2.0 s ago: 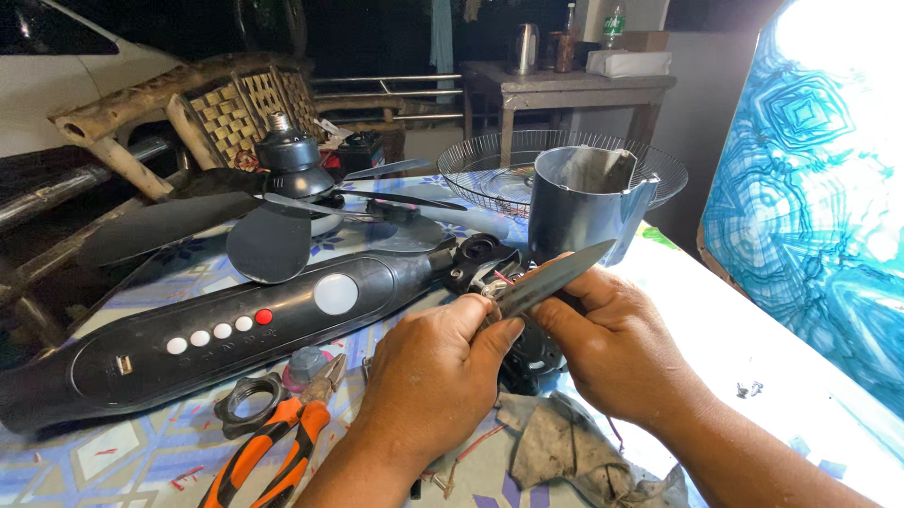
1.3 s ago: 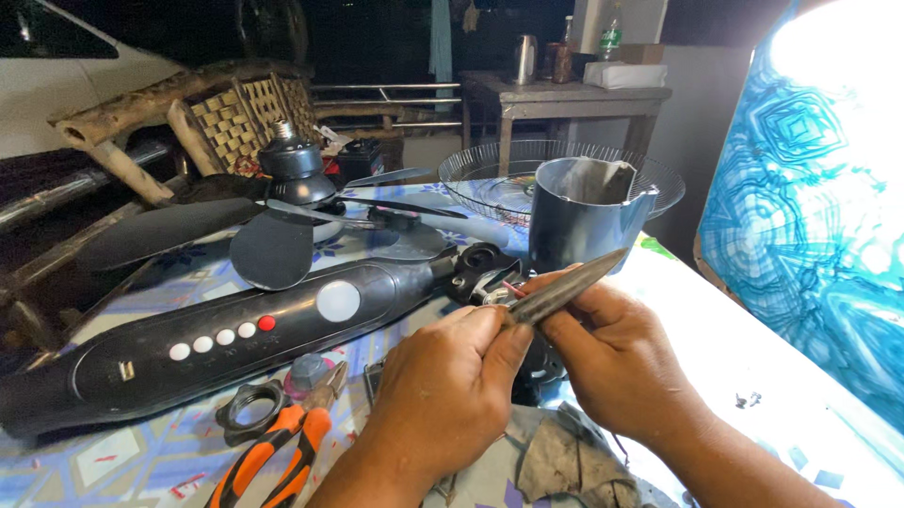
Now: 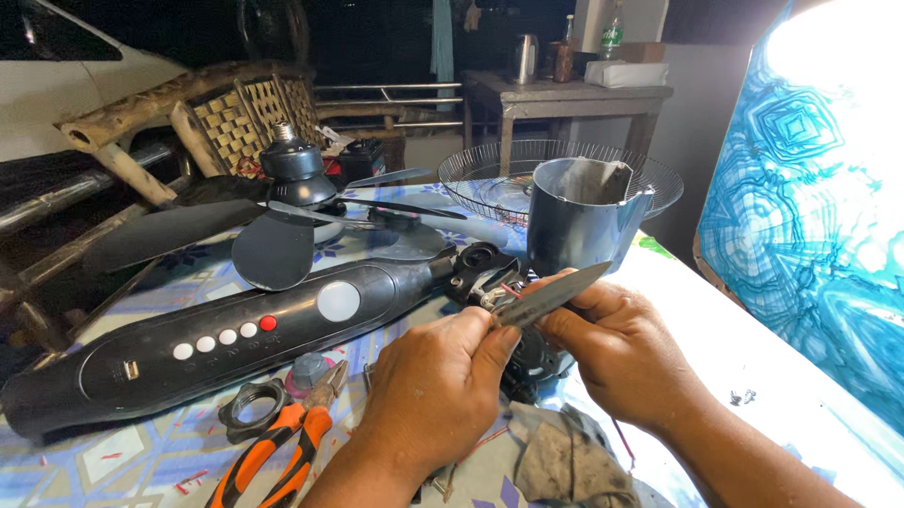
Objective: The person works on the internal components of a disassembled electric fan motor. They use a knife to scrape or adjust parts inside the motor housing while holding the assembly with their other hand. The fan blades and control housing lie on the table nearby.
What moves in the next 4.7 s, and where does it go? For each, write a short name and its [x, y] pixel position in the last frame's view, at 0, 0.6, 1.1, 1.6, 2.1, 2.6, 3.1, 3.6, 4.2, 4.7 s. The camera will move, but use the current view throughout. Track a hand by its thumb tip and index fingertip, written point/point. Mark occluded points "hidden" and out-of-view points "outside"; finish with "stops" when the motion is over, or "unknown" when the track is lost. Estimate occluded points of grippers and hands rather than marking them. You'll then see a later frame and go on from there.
knife with pointed steel blade: [537, 303] [545, 303] [546, 308] [549, 312] [550, 315] [448, 278] [530, 314] [478, 281] [530, 347] [529, 359]
thin red and black motor wires: [511, 291] [513, 290] [504, 310] [506, 310] [507, 306] [539, 311] [519, 288] [494, 317] [502, 336] [507, 344]
left hand: [512, 329]/[498, 335] [523, 329]/[501, 343] [526, 337]/[501, 349] [527, 341]/[504, 349] [523, 343]/[502, 340] [450, 297]/[442, 318] [510, 358]/[492, 348] [463, 321]/[462, 302] [504, 388]/[493, 331] [497, 400]/[506, 335]
right hand: [539, 315]/[519, 307] [537, 325]/[515, 315] [538, 324]/[513, 322] [534, 333]/[514, 329] [531, 339]/[518, 322] [545, 330]/[538, 316] [546, 314]/[534, 294] [502, 323]/[494, 329] [516, 373]/[508, 379] [534, 367]/[517, 353]

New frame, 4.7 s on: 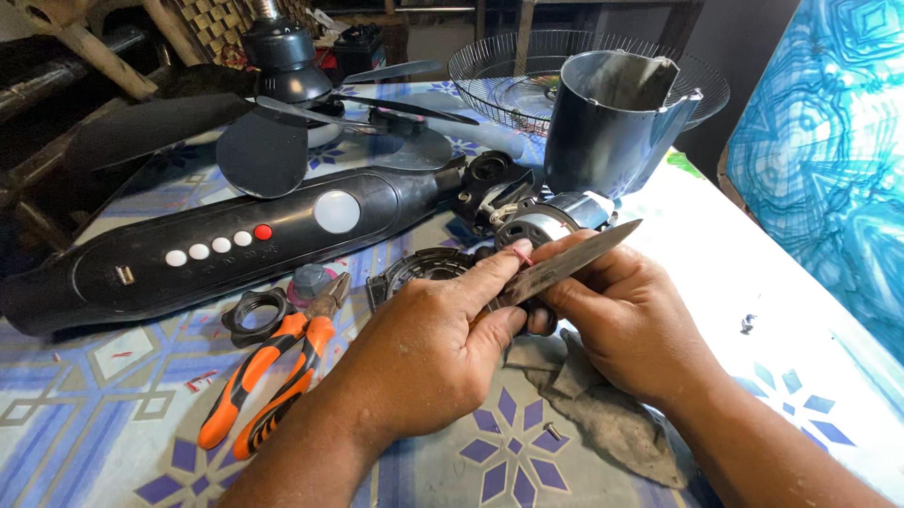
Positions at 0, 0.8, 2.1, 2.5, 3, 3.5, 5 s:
knife with pointed steel blade: [548, 272] [551, 272] [570, 255] [567, 254] [573, 254] [557, 259] [473, 187]
thin red and black motor wires: [521, 257] [522, 258] [546, 248] [543, 245] [547, 247] hidden [563, 239]
left hand: [511, 312]/[524, 246] [514, 315]/[527, 254] [532, 307]/[537, 242] [534, 302]/[540, 233] [532, 309]/[542, 227] [523, 308]/[525, 214] [460, 246]/[442, 186]
right hand: [549, 281]/[531, 266] [550, 283]/[529, 275] [569, 271]/[546, 258] [568, 267]/[546, 252] [577, 273]/[550, 256] [577, 270]/[554, 260] [588, 258]/[561, 258]

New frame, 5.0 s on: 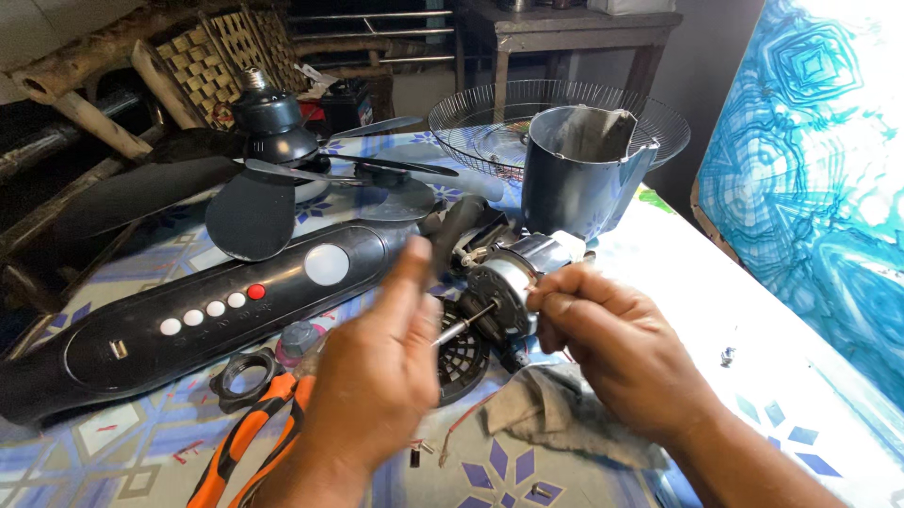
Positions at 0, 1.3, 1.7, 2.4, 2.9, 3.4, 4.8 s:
knife with pointed steel blade: [445, 243] [436, 242] [443, 248] [565, 292] [554, 290] [550, 298] [558, 299]
thin red and black motor wires: [534, 288] [503, 302] [503, 305] [524, 283] [520, 287] [518, 290] [511, 294]
left hand: [435, 301]/[417, 242] [485, 290]/[488, 318] [488, 303]/[496, 310] [541, 343]/[517, 280] [527, 338]/[507, 343] [511, 347]/[493, 347] [528, 342]/[510, 350]
right hand: [558, 306]/[534, 306] [523, 318]/[511, 308] [522, 318]/[511, 315] [550, 302]/[530, 290] [551, 308]/[526, 297] stops

